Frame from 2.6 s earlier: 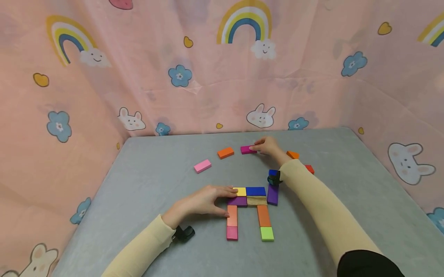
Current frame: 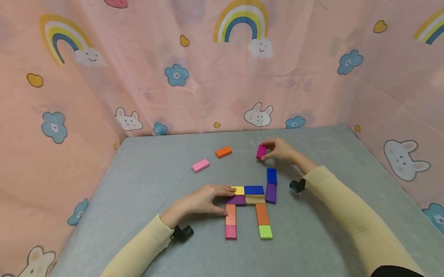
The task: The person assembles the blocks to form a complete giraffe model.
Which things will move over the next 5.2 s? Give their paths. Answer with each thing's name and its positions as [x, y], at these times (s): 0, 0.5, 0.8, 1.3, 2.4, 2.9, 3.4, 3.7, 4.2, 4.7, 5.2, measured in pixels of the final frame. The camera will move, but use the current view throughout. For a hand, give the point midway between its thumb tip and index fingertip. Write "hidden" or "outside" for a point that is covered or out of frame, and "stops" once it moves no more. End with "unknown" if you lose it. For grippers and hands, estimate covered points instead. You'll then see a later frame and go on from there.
magenta rectangular block: [262, 152] [270, 159] stops
right hand: [267, 150] [275, 157] [276, 159] [277, 160] [277, 159] [276, 159] [275, 151] [261, 140] [239, 144] [233, 147] [233, 147]

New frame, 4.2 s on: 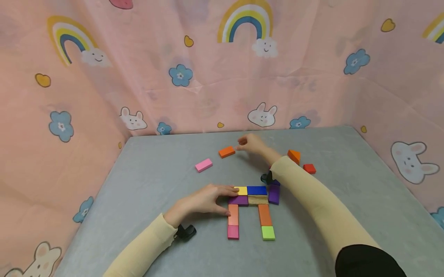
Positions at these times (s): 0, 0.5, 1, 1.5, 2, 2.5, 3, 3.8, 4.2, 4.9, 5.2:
orange rectangular block: [227, 152] [226, 152] [226, 152] [228, 156] [229, 156] [229, 157] [229, 157] [256, 146] [270, 145] [275, 150] [275, 149]
right hand: [243, 144] [237, 147] [236, 147] [235, 149] [235, 150] [235, 156] [235, 156] [262, 145] [276, 145] [280, 148] [280, 148]

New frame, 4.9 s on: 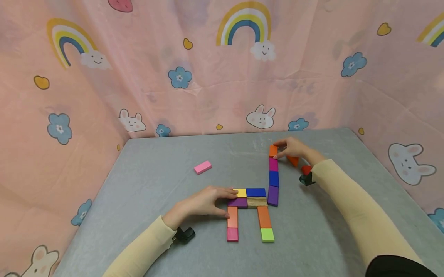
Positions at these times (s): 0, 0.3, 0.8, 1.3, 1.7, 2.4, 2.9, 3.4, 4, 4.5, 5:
small red square block: [307, 169] [307, 169] [307, 169] [307, 169] [307, 169] [307, 169] [307, 169] [308, 170] [308, 169] [304, 145] [287, 141]
right hand: [279, 150] [279, 149] [279, 149] [279, 149] [279, 150] [298, 143] [314, 162] [313, 168] [314, 167] [309, 146] [293, 140]

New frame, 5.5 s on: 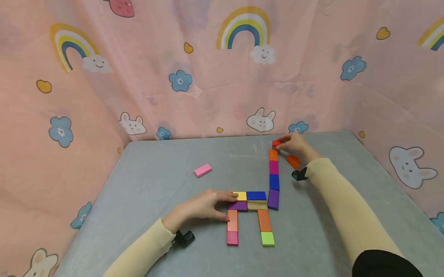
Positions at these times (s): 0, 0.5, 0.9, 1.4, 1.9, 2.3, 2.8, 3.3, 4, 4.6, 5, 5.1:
orange triangular block: [293, 161] [293, 161] [293, 161] [293, 161] [293, 161] [293, 161] [293, 161] [293, 160] [290, 148] [286, 149] stops
right hand: [283, 144] [282, 145] [282, 145] [281, 145] [286, 139] [303, 146] [299, 160] [299, 160] [298, 147] [293, 147] stops

